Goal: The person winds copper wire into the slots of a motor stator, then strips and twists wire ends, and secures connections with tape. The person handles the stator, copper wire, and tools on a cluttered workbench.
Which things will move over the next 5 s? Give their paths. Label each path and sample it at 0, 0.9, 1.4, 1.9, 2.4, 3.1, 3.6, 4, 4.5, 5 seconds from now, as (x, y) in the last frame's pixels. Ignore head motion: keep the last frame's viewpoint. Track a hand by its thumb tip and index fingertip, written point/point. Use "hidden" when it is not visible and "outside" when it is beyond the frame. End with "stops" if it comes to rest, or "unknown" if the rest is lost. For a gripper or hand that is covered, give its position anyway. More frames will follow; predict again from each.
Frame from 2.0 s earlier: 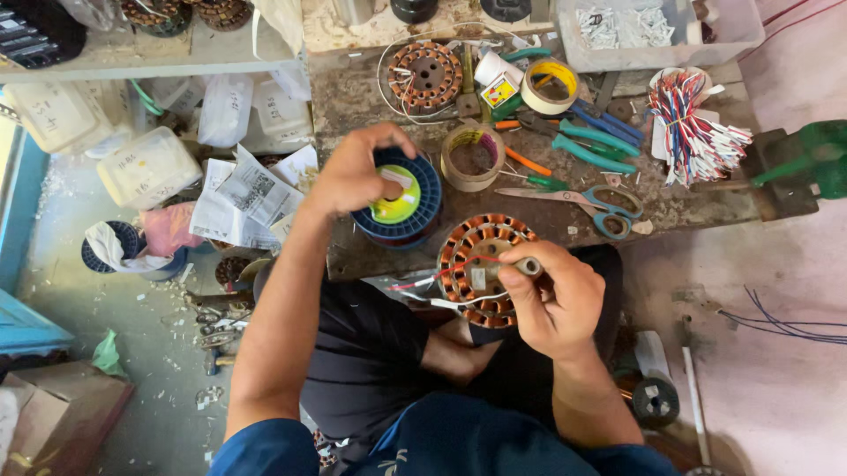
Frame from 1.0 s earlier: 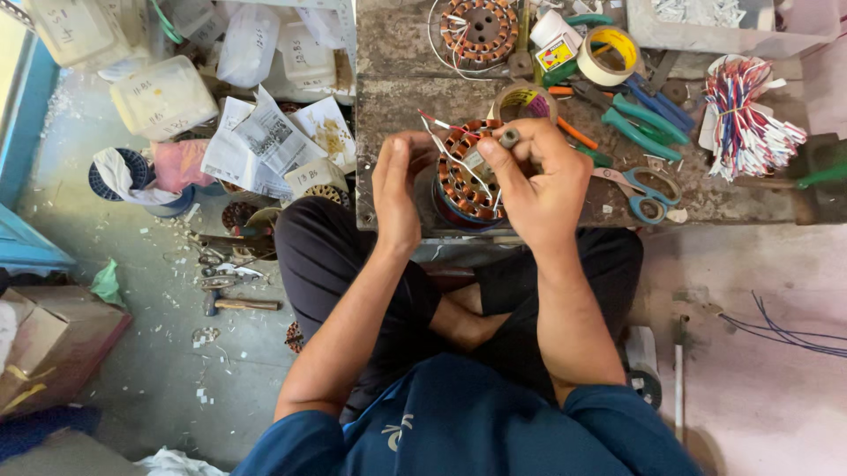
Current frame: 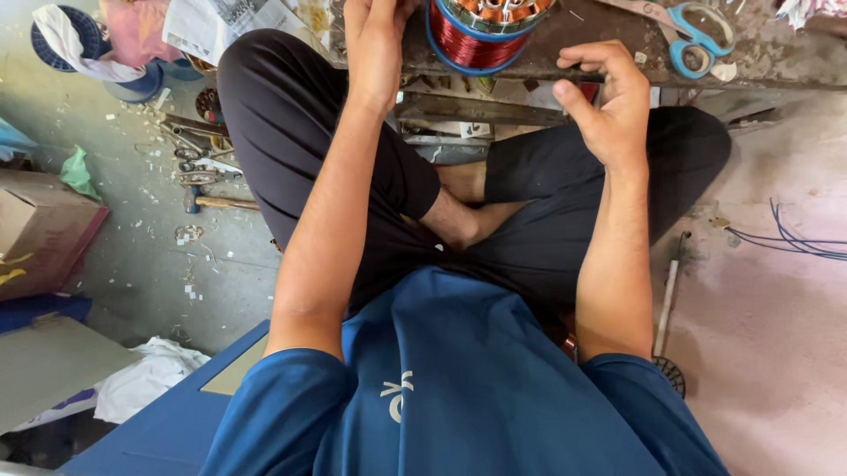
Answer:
left hand: outside outside (629, 185)/(630, 162) (574, 204)/(579, 178) (535, 164)/(511, 124) (361, 98)/(332, 93) (464, 176)/(452, 146) (446, 45)/(437, 34) outside outside
right hand: (554, 85)/(567, 55) (546, 63)/(562, 39) (550, 52)/(562, 61) (553, 63)/(565, 82) (561, 37)/(570, 3) (549, 42)/(552, 9) (558, 35)/(568, 2) (581, 36)/outside (555, 66)/(569, 42) (543, 43)/(557, 21)

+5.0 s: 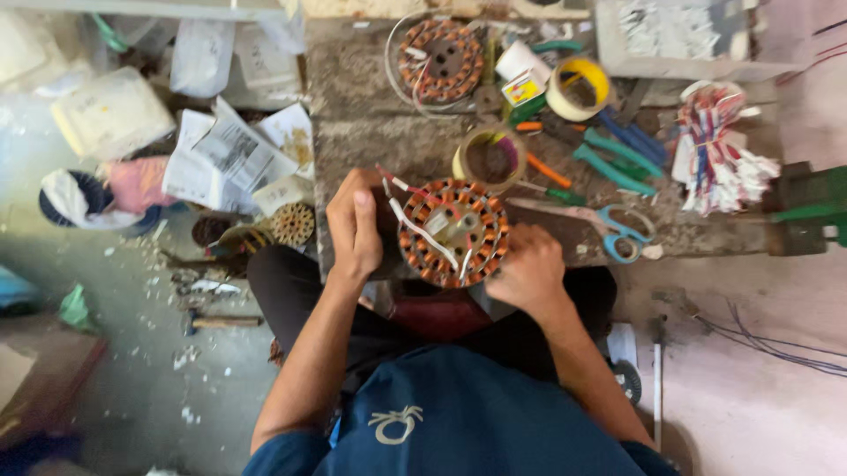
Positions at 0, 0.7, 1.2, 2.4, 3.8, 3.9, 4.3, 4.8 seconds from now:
copper-wound motor stator with shaft and red and white leads: (453, 233) (457, 223) (464, 234) (441, 220) stops
left hand: (357, 190)/(384, 186) (466, 199)/(464, 176) (484, 222)/(486, 205) (458, 297)/(463, 270) (443, 280)/(448, 250) (429, 273)/(432, 244) (356, 218)/(345, 202) (439, 235)/(435, 223)
right hand: (486, 264)/(494, 251) (471, 262)/(521, 181) (449, 282)/(482, 177) (445, 261)/(451, 246) (435, 272)/(442, 253) (444, 265)/(450, 247) (478, 247)/(481, 227) (469, 246)/(477, 230)

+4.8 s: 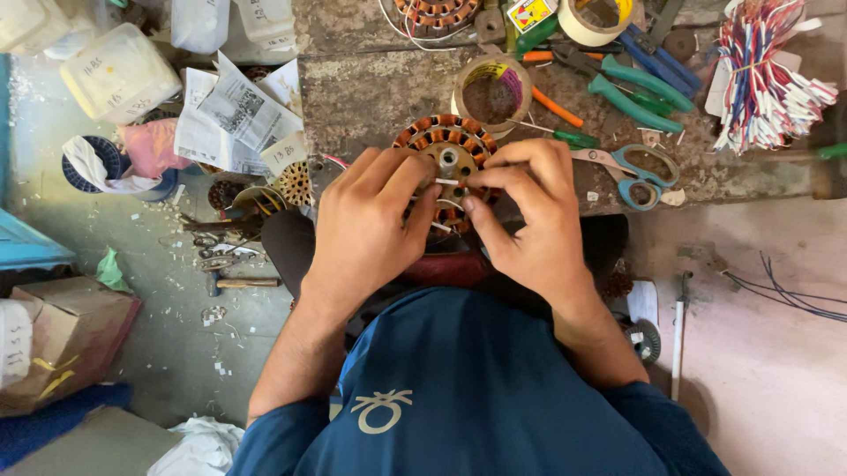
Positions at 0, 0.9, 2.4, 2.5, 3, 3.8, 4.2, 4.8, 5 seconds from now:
left hand: (433, 188)/(426, 175) (439, 198)/(443, 187) (441, 204)/(445, 190) (441, 205)/(444, 189) (439, 197)/(441, 182) (434, 202)/(442, 183) (432, 204)/(451, 181) (440, 198)/(451, 186) (440, 198)/(445, 184)

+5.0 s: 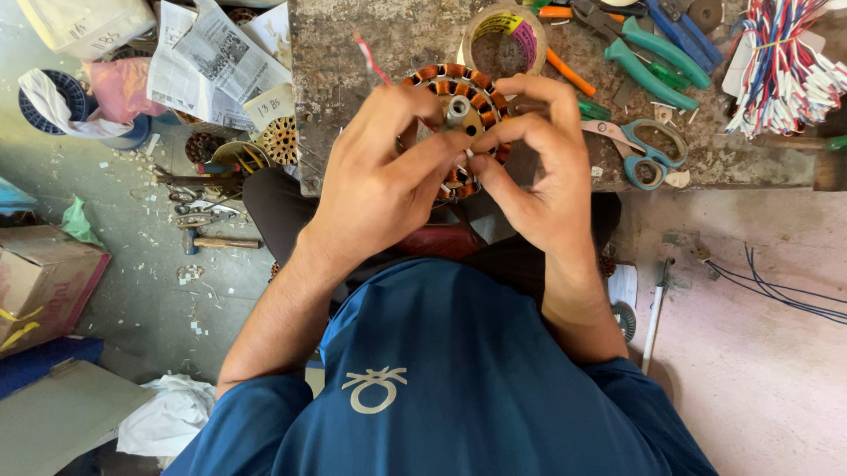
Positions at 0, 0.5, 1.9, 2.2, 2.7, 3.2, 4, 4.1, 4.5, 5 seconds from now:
copper-wound motor stator with shaft and red and white leads: (453, 127) (451, 127) (464, 138) (467, 139) (464, 134) (462, 134) (465, 136) (463, 134) (458, 136) (456, 138)
left hand: (454, 159)/(463, 142) (434, 172)/(436, 155) (418, 162)/(418, 147) (417, 173)/(434, 158) (451, 174)/(453, 158) (447, 183)/(456, 168) (456, 182)/(456, 173) (456, 182)/(453, 177) (455, 186)/(457, 173) (428, 207)/(430, 187)
right hand: (475, 161)/(484, 149) (480, 178)/(490, 168) (481, 180)/(487, 169) (481, 178)/(487, 170) (478, 178)/(485, 169) (477, 179)/(485, 169) (481, 182)/(489, 173) (487, 183)/(492, 171) (483, 196)/(494, 182) (465, 196)/(474, 187)

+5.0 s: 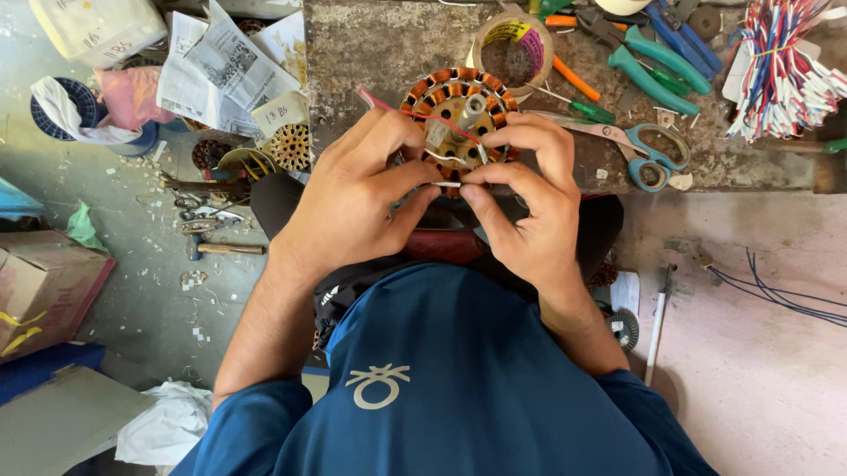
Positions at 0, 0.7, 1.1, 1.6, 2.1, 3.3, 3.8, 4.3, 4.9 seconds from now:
copper-wound motor stator with shaft and red and white leads: (458, 130) (461, 127) (459, 126) (455, 124) (456, 133) (485, 137) (474, 142) (454, 130) (380, 128)
left hand: (430, 197)/(432, 176) (436, 183)/(448, 166) (441, 188)/(449, 173) (465, 161)/(459, 145) (482, 144)/(453, 129) (522, 237)/(528, 210) (507, 245)/(498, 219) (473, 213)/(470, 204) (452, 171)/(453, 155)
right hand: (465, 189)/(475, 179) (471, 185)/(478, 179) (471, 186)/(482, 175) (496, 161)/(516, 135) (522, 142)/(553, 100) unknown

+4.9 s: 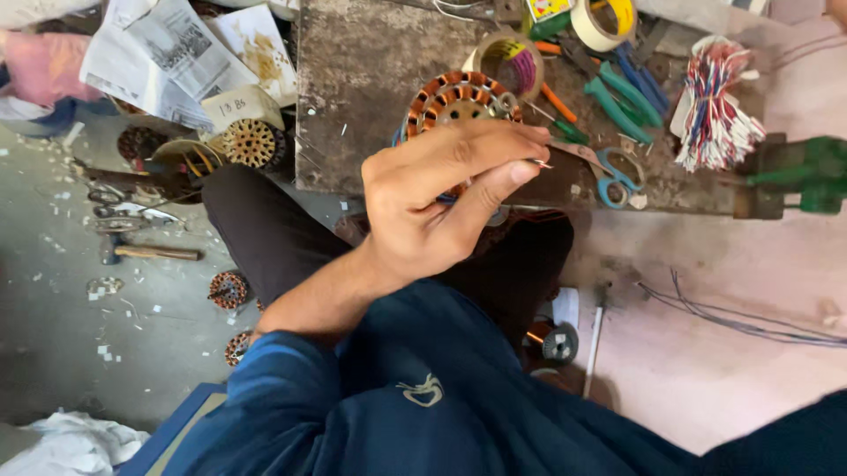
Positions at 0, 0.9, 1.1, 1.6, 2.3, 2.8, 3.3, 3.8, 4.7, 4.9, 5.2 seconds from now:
copper-wound motor stator with shaft and red and white leads: (463, 126) (503, 150) (505, 149) (505, 148) (509, 146) (517, 141) (499, 141) (491, 137) (492, 140) stops
small maroon wire grommet: hidden hidden (559, 221) (563, 215) (563, 231) (533, 198) (508, 170) (500, 170) stops
left hand: (524, 168)/(532, 154) (532, 219)/(553, 202) (538, 216)/(557, 199) (534, 210)/(555, 184) (544, 222)/(578, 189) (573, 241)/(578, 208) (518, 189)/(504, 163) (510, 182)/(498, 155) (501, 177)/(487, 163) (504, 179)/(490, 161) (498, 179)/(493, 159)
right hand: (734, 100)/(761, 91) (562, 225)/(586, 234) (558, 220)/(580, 226) (558, 214)/(579, 213) (574, 229)/(600, 207) (585, 226)/(618, 214) (611, 114)/(615, 111) (559, 156)/(563, 128) (556, 164)/(570, 152) (556, 177)/(567, 161) (596, 211)/(591, 179)

